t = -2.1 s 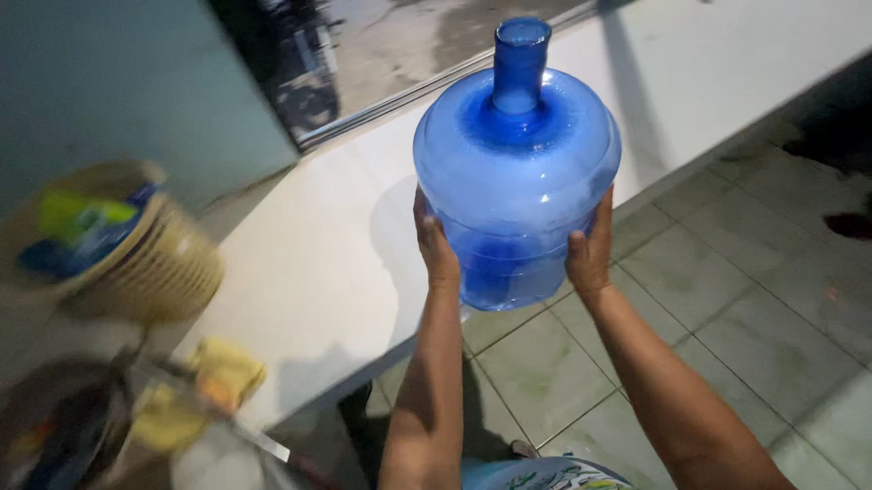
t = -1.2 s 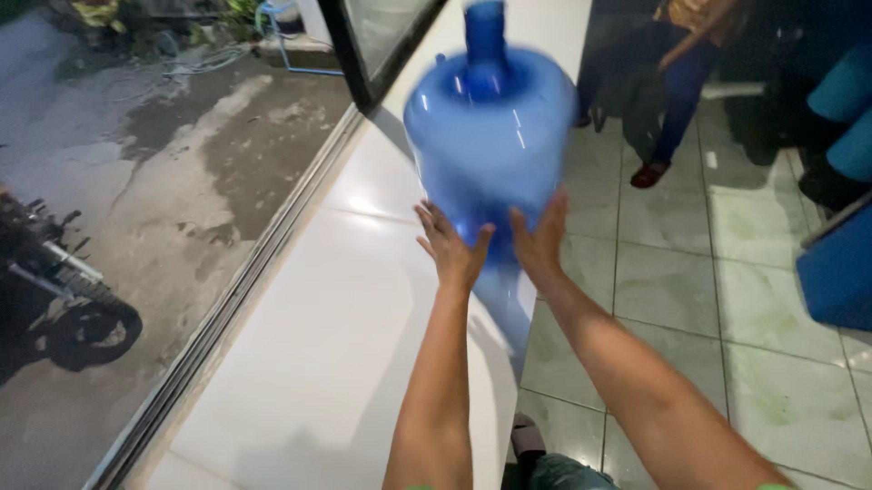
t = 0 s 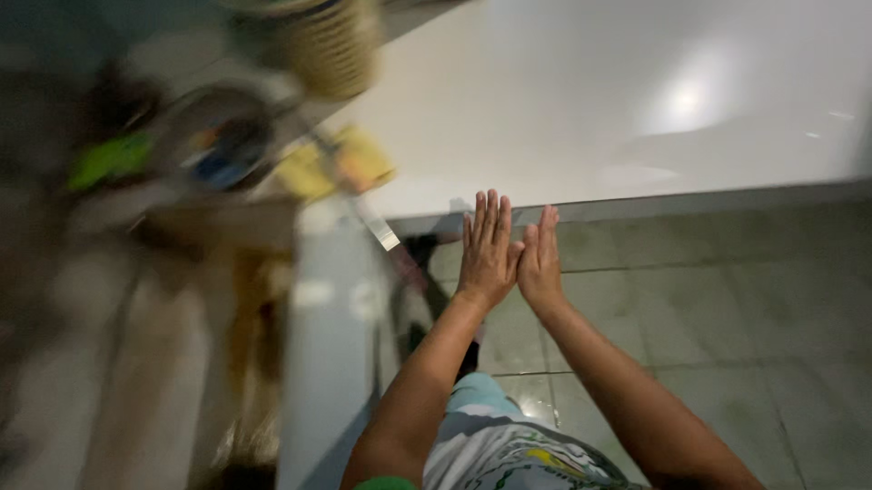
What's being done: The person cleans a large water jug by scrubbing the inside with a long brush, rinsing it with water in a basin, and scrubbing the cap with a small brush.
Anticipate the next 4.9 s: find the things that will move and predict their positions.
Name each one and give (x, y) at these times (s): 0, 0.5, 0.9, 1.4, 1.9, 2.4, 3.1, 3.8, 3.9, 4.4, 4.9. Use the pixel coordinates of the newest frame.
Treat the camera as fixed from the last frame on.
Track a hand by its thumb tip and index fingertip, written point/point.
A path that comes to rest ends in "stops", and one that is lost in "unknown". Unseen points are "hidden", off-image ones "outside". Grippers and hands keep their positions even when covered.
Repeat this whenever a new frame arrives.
blue jug cap: hidden (197, 211) (195, 215) (193, 219) (191, 223) (203, 295) (171, 358) (194, 360) (192, 370) (170, 372) hidden
orange scrub brush: hidden (178, 176) (178, 176) (231, 185) (172, 168) (153, 283) (173, 353) (144, 367) (195, 362) (160, 361) (133, 377)
left hand: (523, 240)/(504, 197) (317, 278)/(283, 257) (234, 231)/(209, 219) (260, 207)/(253, 208) (167, 233)/(201, 208) (176, 308)/(193, 276) (154, 365)/(172, 324) (186, 366)/(200, 344) (175, 370)/(189, 352) (149, 384)/(178, 354) (168, 359)/(183, 344)
right hand: (531, 229)/(548, 206) (321, 263)/(323, 235) (234, 218)/(235, 216) (266, 183)/(271, 177) (203, 161)/(187, 158) (200, 281)/(196, 274) (213, 337)/(185, 337) (187, 355)/(168, 349) (221, 349)/(196, 347) (198, 349)/(174, 344) (198, 352)/(168, 348)

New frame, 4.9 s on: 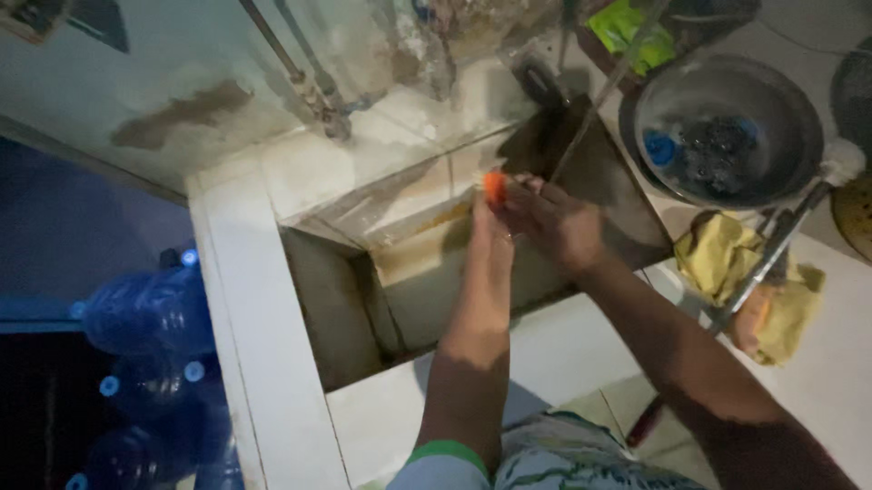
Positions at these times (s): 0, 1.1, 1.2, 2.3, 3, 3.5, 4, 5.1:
blue jug cap: hidden (544, 201) (537, 200) hidden hidden (559, 195) (524, 192) (466, 224)
orange scrub brush: (496, 188) (548, 168) (540, 173) (577, 192) (742, 210) stops
white and green toothbrush: hidden hidden hidden hidden hidden (704, 87) (555, 189) (541, 214)
left hand: (487, 169)/(507, 176) (517, 163)/(541, 153) (515, 158)/(542, 150) (561, 177)/(571, 162) (572, 161)/(564, 169) (547, 160)/(550, 167) (485, 173)/(509, 179) (429, 194)/(472, 201)
right hand: (528, 221)/(526, 196) (560, 201)/(567, 201) (561, 205)/(567, 196) (604, 208)/(605, 189) (714, 133)/(728, 133) (721, 88)/(724, 86) (552, 196)/(546, 185) (501, 233)/(500, 219)

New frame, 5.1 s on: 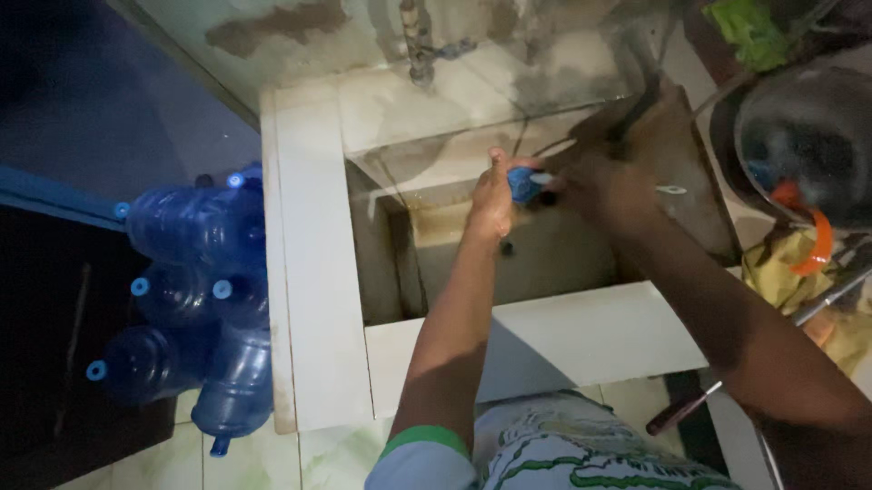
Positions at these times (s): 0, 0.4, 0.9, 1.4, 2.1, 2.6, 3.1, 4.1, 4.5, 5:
blue jug cap: (522, 184) (522, 184) (552, 151) (535, 157) (546, 185) (547, 165) (540, 153) (549, 167) (564, 179) (565, 172)
white and green toothbrush: (606, 184) (606, 176) (596, 255) (630, 159) (638, 170) (633, 173) (583, 180) (610, 210) (649, 185) (623, 190)
left hand: (492, 145)/(532, 162) (499, 146)/(542, 161) (503, 122)/(547, 129) (507, 119)/(542, 133) (534, 134)/(543, 162) (512, 120)/(559, 146) (500, 127)/(538, 137) (518, 136)/(560, 151) (534, 143)/(561, 155) (533, 128)/(568, 153)
right hand: (559, 197)/(561, 183) (550, 185)/(548, 171) (543, 225)/(541, 219) (579, 173)/(580, 155) (576, 182)/(568, 165) (578, 179)/(575, 163) (575, 182)/(569, 175) (573, 199)/(566, 192) (593, 185)/(598, 170) (621, 203)/(626, 197)

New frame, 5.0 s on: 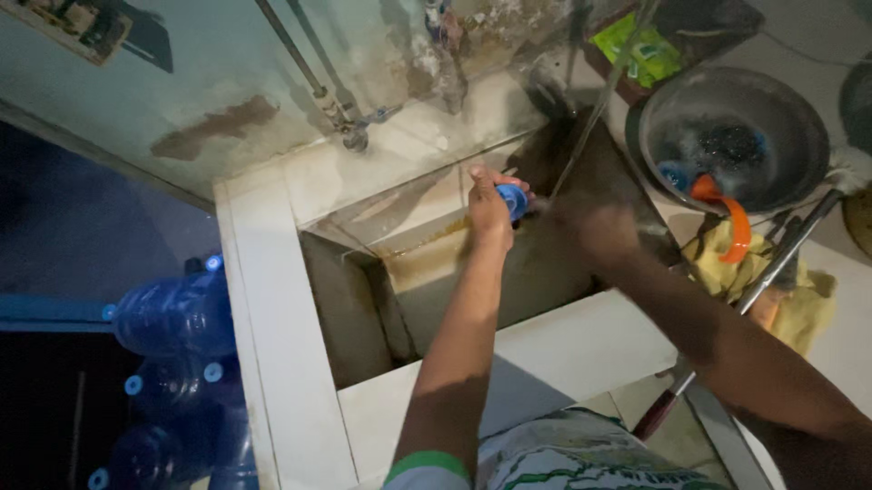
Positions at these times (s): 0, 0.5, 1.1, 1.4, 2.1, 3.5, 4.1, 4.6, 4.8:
blue jug cap: (511, 201) (585, 167) (550, 149) (550, 163) (550, 191) (542, 202) (544, 192) (540, 187) (542, 183)
white and green toothbrush: (559, 210) (714, 161) stops
left hand: (472, 168)/(511, 184) (573, 151)/(576, 151) (550, 176)/(541, 152) (562, 179)/(551, 164) (547, 186)/(553, 196) (536, 198)/(526, 198) (538, 196)/(546, 202) (539, 192)/(536, 172) (539, 187)/(538, 170)
right hand: (568, 220)/(571, 213) (616, 146)/(618, 144) (555, 122)/(537, 129) (540, 154)/(539, 161) (561, 187)/(556, 179) (552, 211)/(548, 203) (552, 193)/(550, 175) (538, 205)/(546, 186) (544, 196)/(551, 176)

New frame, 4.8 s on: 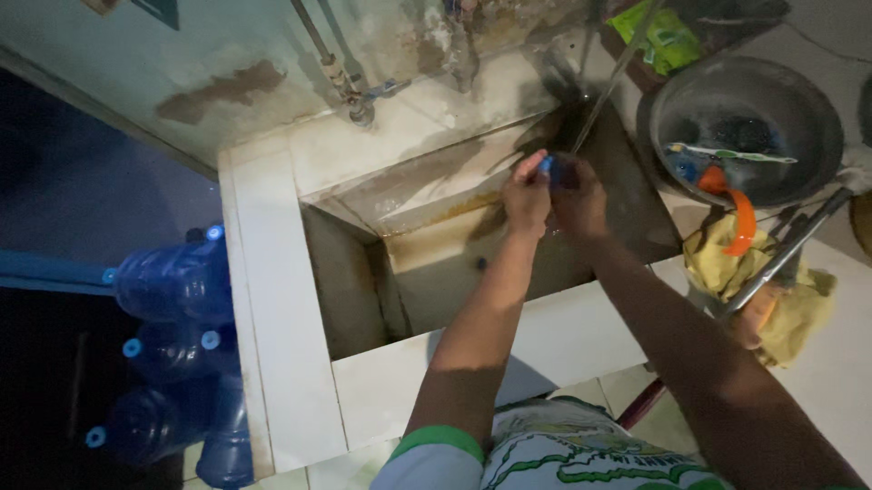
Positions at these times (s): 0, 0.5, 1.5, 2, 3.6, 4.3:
blue jug cap: (549, 166) (560, 179) (563, 175) (541, 174) hidden outside
left hand: (546, 171)/(546, 153) (551, 176)/(558, 179) (554, 173)/(552, 166) (540, 170)/(530, 153) (596, 177)/(603, 178) (844, 343)/(854, 327)
right hand: (551, 180)/(559, 159) (567, 187)/(557, 169) (564, 184)/(570, 183) (549, 182)/(547, 175) (607, 176)/(600, 162) (866, 367)/outside

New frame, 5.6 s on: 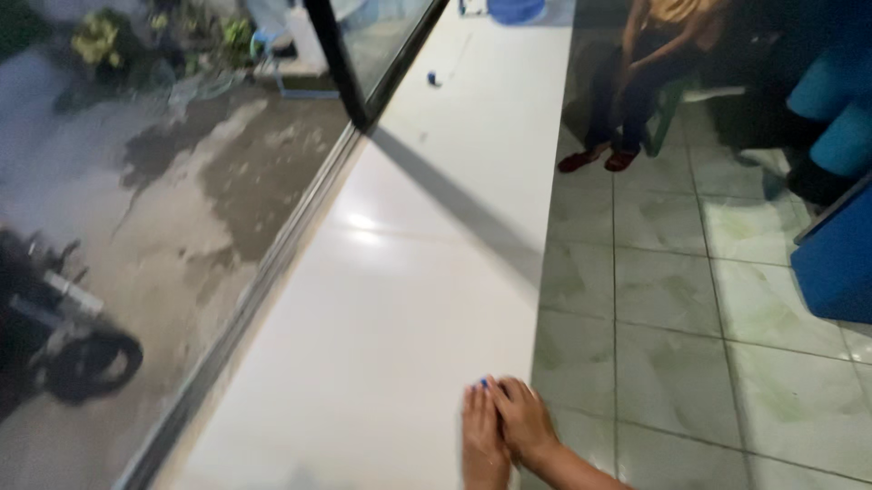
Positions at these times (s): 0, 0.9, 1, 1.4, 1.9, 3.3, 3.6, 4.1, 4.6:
blue jug cap: (484, 385) (481, 265) (481, 265) hidden hidden hidden hidden hidden hidden
left hand: (496, 407)/(488, 378) (468, 366)/(453, 348) (448, 407)/(432, 387) outside outside outside outside outside outside
right hand: (496, 402)/(491, 373) (464, 351)/(462, 335) (446, 387)/(443, 383) outside outside outside outside outside outside

